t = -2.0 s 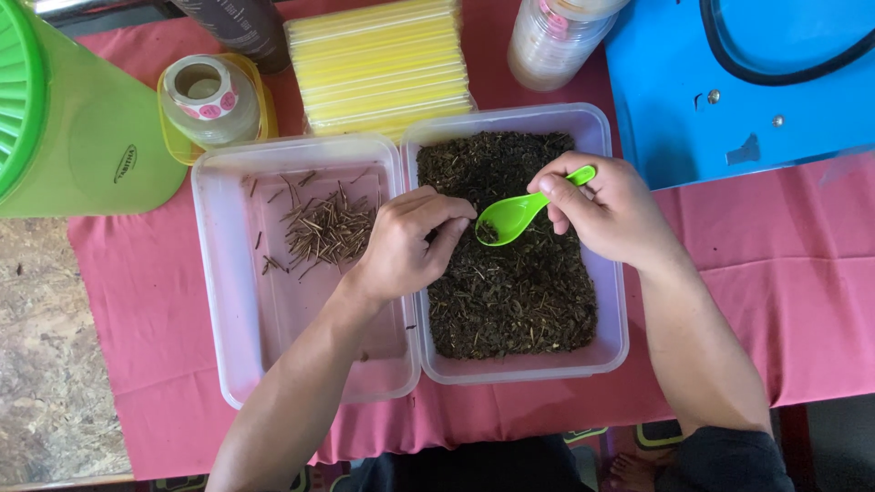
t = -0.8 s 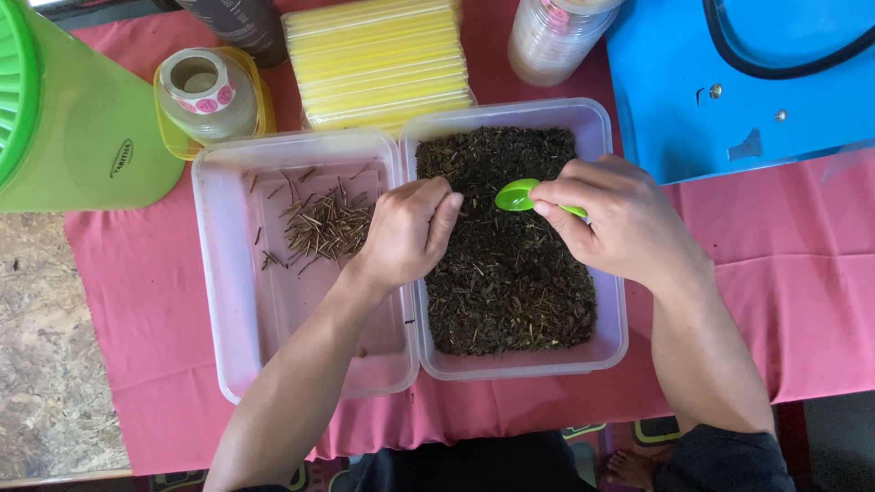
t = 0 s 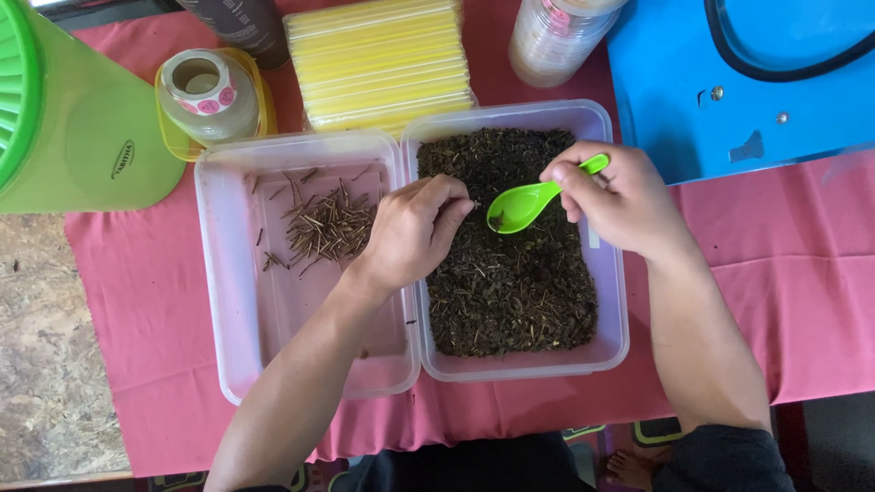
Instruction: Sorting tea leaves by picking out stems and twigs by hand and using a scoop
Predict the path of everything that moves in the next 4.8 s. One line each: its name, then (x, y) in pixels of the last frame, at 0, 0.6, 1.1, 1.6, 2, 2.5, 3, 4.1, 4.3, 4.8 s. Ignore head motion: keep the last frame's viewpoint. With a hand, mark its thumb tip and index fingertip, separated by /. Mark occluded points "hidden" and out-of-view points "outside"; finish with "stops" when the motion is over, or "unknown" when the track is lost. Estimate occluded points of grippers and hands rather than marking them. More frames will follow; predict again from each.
green plastic scoop: (539, 197) (522, 196) (525, 194) (528, 193) (538, 185) (533, 198) (551, 212) (511, 212) (492, 226) (528, 230)
left hand: (468, 196)/(466, 202) (477, 202)/(450, 219) (494, 222)/(455, 224) (473, 202)/(452, 225) (451, 187)/(442, 215) (336, 226)/(316, 255) (485, 203)/(466, 223) (460, 184)/(460, 183) (466, 185)/(464, 179) (469, 187)/(465, 176)
right hand: (555, 170)/(546, 188) (544, 181)/(530, 195) (551, 175)/(534, 185) (555, 176)/(539, 186) (544, 183)/(542, 187) (548, 187)/(545, 194) (557, 193)/(563, 206) (525, 210)/(516, 215) (506, 245)/(499, 254) (538, 229)/(520, 226)

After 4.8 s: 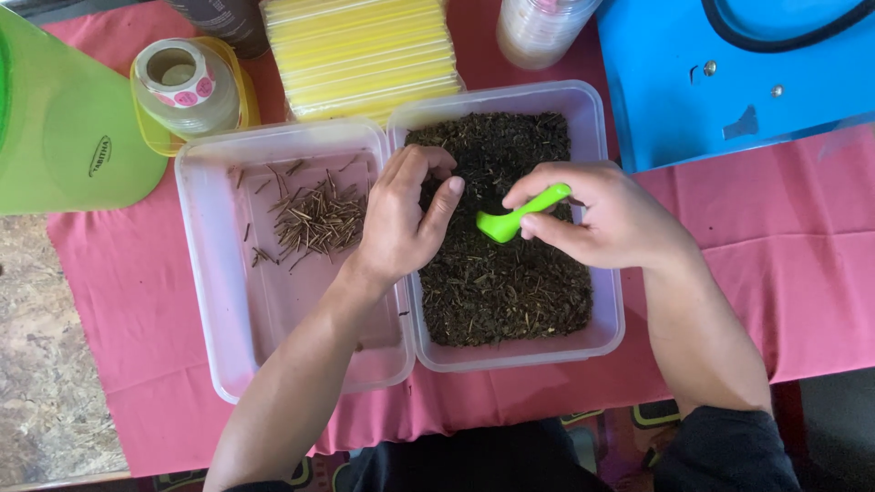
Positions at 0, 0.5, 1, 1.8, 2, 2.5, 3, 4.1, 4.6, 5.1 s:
green plastic scoop: (517, 217) (478, 301) (494, 226) (511, 220) (501, 185) (480, 259) (482, 238) (475, 222) (489, 224) (513, 211)
left hand: (456, 175)/(452, 165) (453, 173)/(449, 162) (439, 166)/(444, 159) (423, 175)/(443, 182) (426, 173)/(437, 172) (423, 165)/(435, 160) (429, 170)/(436, 164) (477, 212)/(473, 203) (469, 200)/(470, 185) (445, 179)/(464, 157)
right hand: (527, 217)/(509, 214) (484, 297)/(474, 302) (508, 230)/(503, 227) (524, 225)/(511, 214) (509, 185)/(515, 168) (513, 238)/(509, 207) (523, 227)/(525, 214) (499, 210)/(479, 206) (501, 206)/(503, 210) (535, 207)/(515, 199)

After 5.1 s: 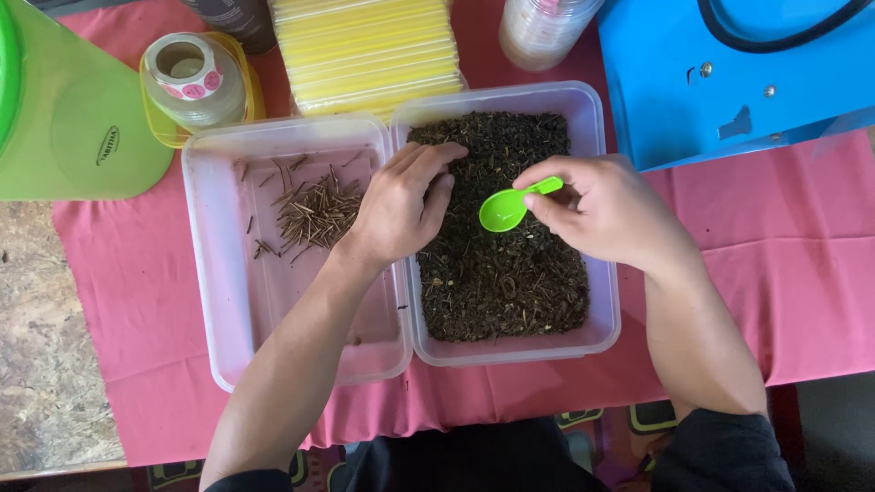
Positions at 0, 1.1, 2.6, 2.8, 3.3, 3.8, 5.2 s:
green plastic scoop: (514, 205) (490, 197) (499, 190) (510, 178) (534, 174) (506, 202) (530, 176)
left hand: (448, 173)/(466, 152) (428, 204)/(448, 168) (459, 184)/(444, 194) (455, 184)/(446, 187) (429, 172)/(429, 186) (447, 169)/(443, 171) (451, 170)/(448, 167)
right hand: (535, 202)/(516, 193) (511, 191)/(501, 197) (525, 183)/(514, 184) (534, 179)/(512, 178) (553, 186)/(558, 175) (522, 192)/(533, 208) (553, 159)/(547, 168)

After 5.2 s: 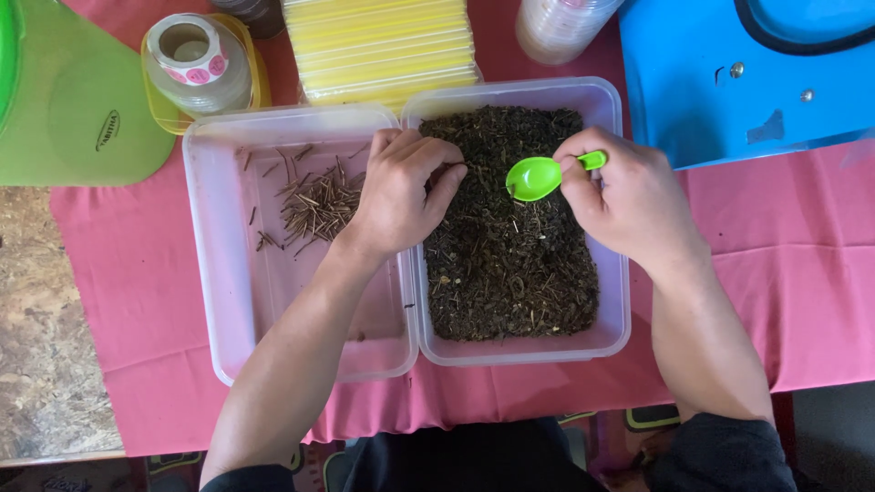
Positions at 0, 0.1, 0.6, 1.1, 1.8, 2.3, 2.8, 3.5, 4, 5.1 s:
green plastic scoop: (545, 174) (550, 171) (553, 166) (550, 166) (522, 170) (528, 165) (524, 170) (522, 168) (519, 171) (531, 164)
left hand: (464, 165)/(460, 162) (463, 167)/(460, 164) (464, 165)/(460, 162) (464, 166)/(460, 163) (465, 167)/(461, 164) (463, 167)/(461, 163) (463, 168)/(462, 165) (474, 172)/(452, 181) (490, 191)/(451, 190) (362, 169)/(357, 174)
right hand: (571, 156)/(564, 166) (574, 155)/(567, 164) (584, 147)/(570, 152) (587, 146)/(569, 151) (544, 165)/(539, 171) (557, 147)/(545, 151) (555, 150)/(541, 153) (552, 153)/(540, 155) (548, 159)/(535, 159) (566, 150)/(555, 154)

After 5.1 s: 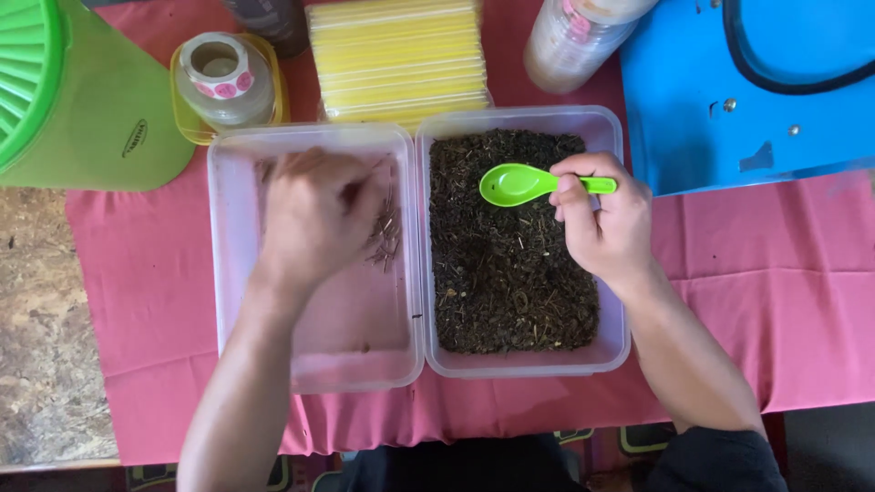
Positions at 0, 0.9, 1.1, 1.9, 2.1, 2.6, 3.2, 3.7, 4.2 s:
green plastic scoop: (536, 183) (527, 196) (549, 174) (562, 183) (563, 186) (526, 203) (532, 192) (524, 195) (525, 196)
left hand: (376, 184)/(371, 188) (466, 180)/(460, 193) (461, 172)/(457, 184) (444, 155)/(449, 177) (449, 157)/(451, 175) (452, 164)/(454, 173) (485, 197)/(465, 205) (476, 200)/(466, 208) (472, 197)/(467, 198)
right hand: (569, 171)/(558, 175) (548, 184)/(540, 191) (567, 172)/(559, 174) (587, 174)/(575, 180) (589, 179)/(576, 186) (546, 186)/(538, 195) (555, 176)/(544, 182) (542, 178)/(532, 182) (544, 185)/(538, 192)

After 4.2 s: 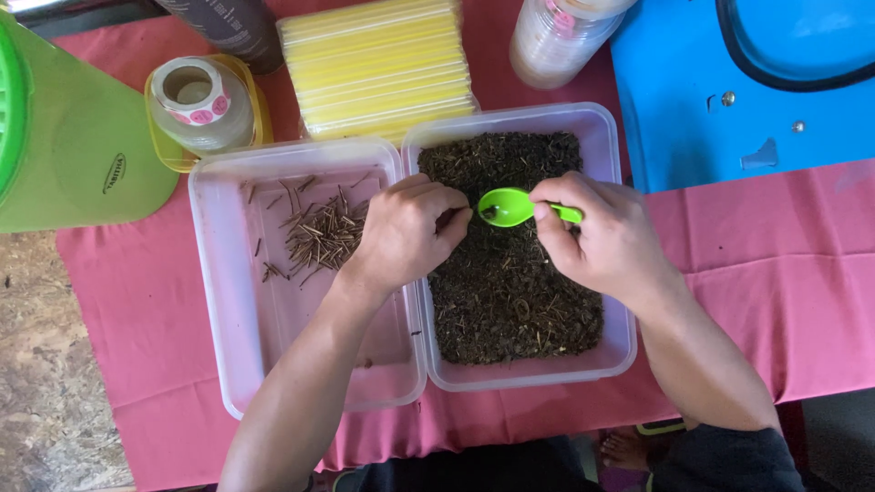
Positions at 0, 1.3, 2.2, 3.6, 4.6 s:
green plastic scoop: (521, 208) (550, 196) (540, 205) (502, 181) (530, 152)
left hand: (467, 208)/(462, 209) (454, 186)/(452, 192) (457, 178)/(444, 189) (436, 170)/(442, 176) (441, 172)/(446, 179)
right hand: (541, 196)/(534, 202) (570, 182)/(563, 187) (553, 203)/(544, 199) (528, 207)/(502, 194) (549, 179)/(529, 154)

